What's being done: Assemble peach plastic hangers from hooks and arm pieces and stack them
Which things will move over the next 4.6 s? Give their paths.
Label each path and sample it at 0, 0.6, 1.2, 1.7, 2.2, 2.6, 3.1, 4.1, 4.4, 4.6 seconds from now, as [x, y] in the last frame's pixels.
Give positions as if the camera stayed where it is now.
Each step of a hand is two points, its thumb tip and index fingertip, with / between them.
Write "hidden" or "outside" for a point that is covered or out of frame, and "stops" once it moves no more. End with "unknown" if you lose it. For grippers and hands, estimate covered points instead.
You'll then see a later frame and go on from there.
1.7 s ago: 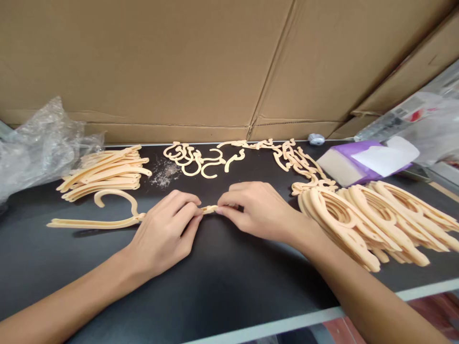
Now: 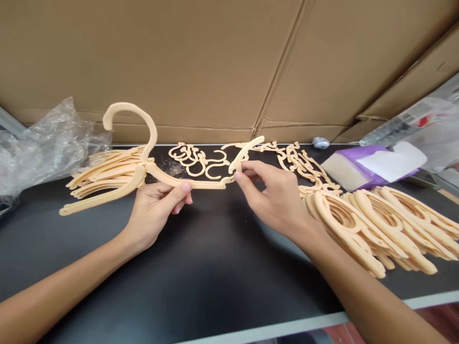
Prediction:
peach plastic folding hanger: [146, 165] [171, 167] [173, 174] [268, 85] [263, 92] [234, 124] [228, 147] [224, 158] [230, 177] [235, 188]
small curved peach hanger end piece: [239, 161] [239, 161] [239, 161] [239, 161] [221, 179] [202, 197] [156, 167] [159, 178] [173, 193] [177, 198]
left hand: [190, 186]/[188, 205] [201, 198]/[194, 217] [207, 203]/[205, 214] [221, 195]/[224, 193] unknown
right hand: [238, 175]/[233, 173] [209, 205]/[202, 205] [214, 199]/[211, 202] [276, 148]/[275, 151] [277, 151]/[272, 151] [253, 154]/[260, 171] [245, 161]/[256, 177] [239, 170]/[242, 170] [202, 197]/[195, 184] [194, 203]/[190, 202]

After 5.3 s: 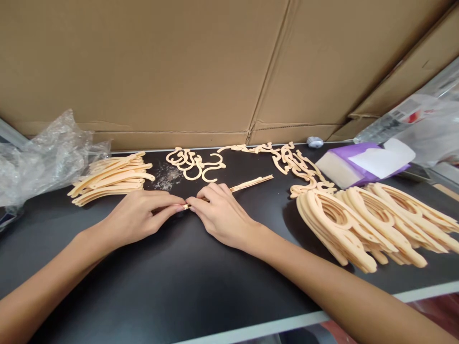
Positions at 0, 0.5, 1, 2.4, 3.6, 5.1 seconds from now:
peach plastic folding hanger: [229, 190] [229, 191] [229, 190] [227, 191] [237, 186] [243, 157]
small curved peach hanger end piece: [179, 206] [179, 209] hidden [174, 217] [179, 202] [161, 178]
left hand: [182, 207]/[186, 207] [180, 210]/[184, 210] [183, 211]/[182, 217] [177, 214]/[177, 222] [180, 208]/[181, 211] [180, 190]/[178, 182]
right hand: [195, 206]/[188, 208] [201, 206]/[189, 209] [194, 210]/[189, 214] [197, 210]/[193, 216] [198, 203]/[188, 202] [254, 157]/[254, 154]

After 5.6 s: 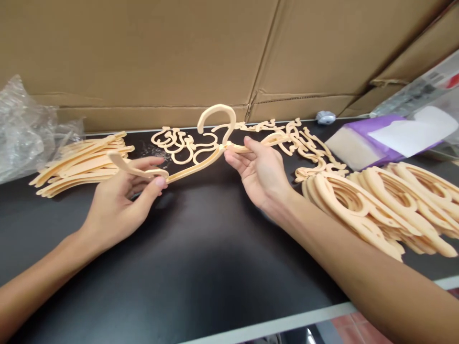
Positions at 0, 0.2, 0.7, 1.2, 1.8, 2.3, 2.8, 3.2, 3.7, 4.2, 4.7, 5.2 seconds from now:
peach plastic folding hanger: [224, 147] [217, 150] [223, 145] [227, 146] [235, 154] [236, 173] [235, 172] [238, 176] stops
small curved peach hanger end piece: [136, 169] [159, 170] [119, 165] [166, 187] [155, 185] [168, 195] [165, 194] [163, 195] [165, 193] [160, 194] [160, 195] [154, 220]
left hand: [165, 179]/[162, 165] [174, 191]/[172, 187] [129, 157]/[128, 153] [162, 187]/[172, 187] [161, 187]/[166, 185] [172, 198]/[172, 199] [170, 194]/[169, 202] [171, 194]/[171, 201] [172, 194]/[171, 200] [170, 192]/[167, 200] [166, 183]/[170, 184] [165, 218]/[166, 204]
right hand: [244, 138]/[248, 141] [237, 142]/[240, 145] [247, 138]/[251, 141] [247, 136]/[249, 141] [185, 194]/[180, 195] [184, 193]/[187, 197] [185, 194]/[187, 199] [186, 197]/[188, 198] [191, 196]/[189, 200] [189, 196]/[187, 204] [186, 198]/[188, 203] [185, 199]/[187, 206]

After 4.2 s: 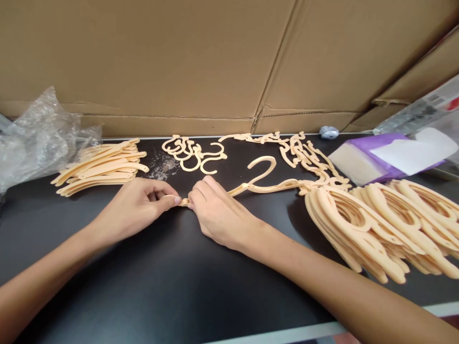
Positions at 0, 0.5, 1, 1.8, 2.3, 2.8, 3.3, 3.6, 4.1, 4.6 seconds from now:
small curved peach hanger end piece: [171, 198] [170, 199] [164, 222] [173, 209] [169, 205] [167, 205] [174, 196] [176, 202] [176, 208] [175, 213]
left hand: [180, 197]/[175, 204] [178, 188]/[180, 189] [175, 221]/[175, 208] [165, 209]/[175, 210] [170, 198]/[179, 195] [170, 197]/[177, 196] [176, 198]/[178, 200] [176, 202]/[182, 204] [175, 206]/[180, 217] [174, 209]/[169, 226]
right hand: [197, 202]/[195, 209] [194, 204]/[195, 208] [194, 204]/[194, 211] [192, 204]/[194, 209] [190, 203]/[191, 206] [186, 202]/[191, 204] [186, 202]/[193, 206] [189, 202]/[195, 209] [190, 205]/[194, 213] [185, 212]/[194, 219]

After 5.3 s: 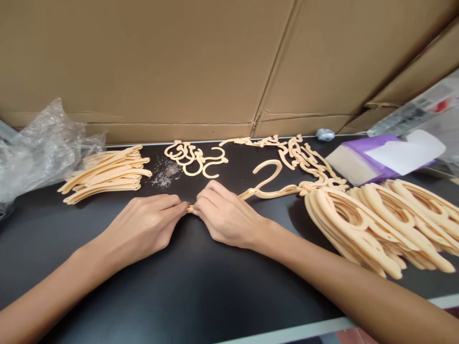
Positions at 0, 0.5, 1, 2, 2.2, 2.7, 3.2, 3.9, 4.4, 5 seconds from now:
peach plastic folding hanger: [250, 193] [228, 158] [228, 152] [238, 154] [219, 169] [211, 179] [195, 205] [185, 208] [186, 210] [198, 217]
small curved peach hanger end piece: [186, 208] [162, 187] [164, 187] [137, 154] [189, 183] [149, 177] [167, 179] [182, 180] [193, 183] [234, 209]
left hand: [181, 212]/[183, 215] [166, 191]/[170, 189] [166, 191]/[173, 185] [164, 187]/[155, 164] [181, 205]/[186, 178] [166, 182]/[158, 179] [176, 190]/[174, 183] [192, 221]/[184, 171] [187, 224]/[191, 200] [192, 230]/[199, 198]
right hand: [198, 208]/[200, 215] [199, 202]/[195, 209] [241, 138]/[226, 156] [251, 151]/[246, 157] [233, 157]/[227, 168] [229, 157]/[233, 155] [205, 174]/[206, 188] [184, 204]/[208, 224] [212, 201]/[206, 201] [199, 242]/[207, 209]

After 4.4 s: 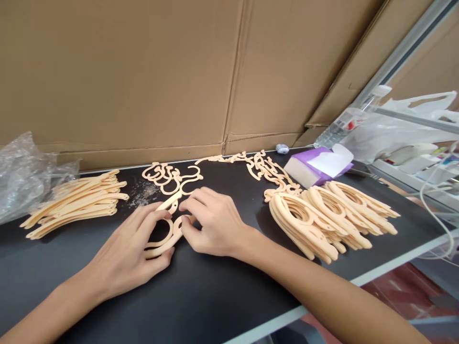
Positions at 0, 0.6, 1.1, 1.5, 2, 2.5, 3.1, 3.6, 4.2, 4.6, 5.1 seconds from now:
peach plastic folding hanger: [165, 229] [177, 235] [313, 225] [258, 255] [262, 260] [262, 260] [262, 260] [259, 254] [200, 231] [223, 230] [250, 233]
small curved peach hanger end piece: [171, 203] [210, 222] [246, 240] [278, 256] [284, 257] [284, 257] [284, 257] hidden hidden hidden hidden
left hand: [166, 243]/[169, 219] [170, 248]/[176, 216] [171, 250]/[180, 222] [173, 250]/[181, 222] [173, 250]/[182, 224] [175, 249]/[182, 225] [174, 250]/[183, 225] [175, 251]/[183, 225] [172, 242]/[179, 232] [169, 238]/[175, 232] [168, 238]/[175, 234]
right hand: [186, 216]/[182, 218] [177, 258]/[184, 225] [325, 247]/[339, 228] [262, 266]/[269, 253] [289, 215]/[293, 212] [283, 221]/[295, 219] [287, 218]/[296, 228] [255, 266]/[258, 251] [195, 250]/[197, 237] [219, 246]/[222, 235] [231, 230]/[233, 225]

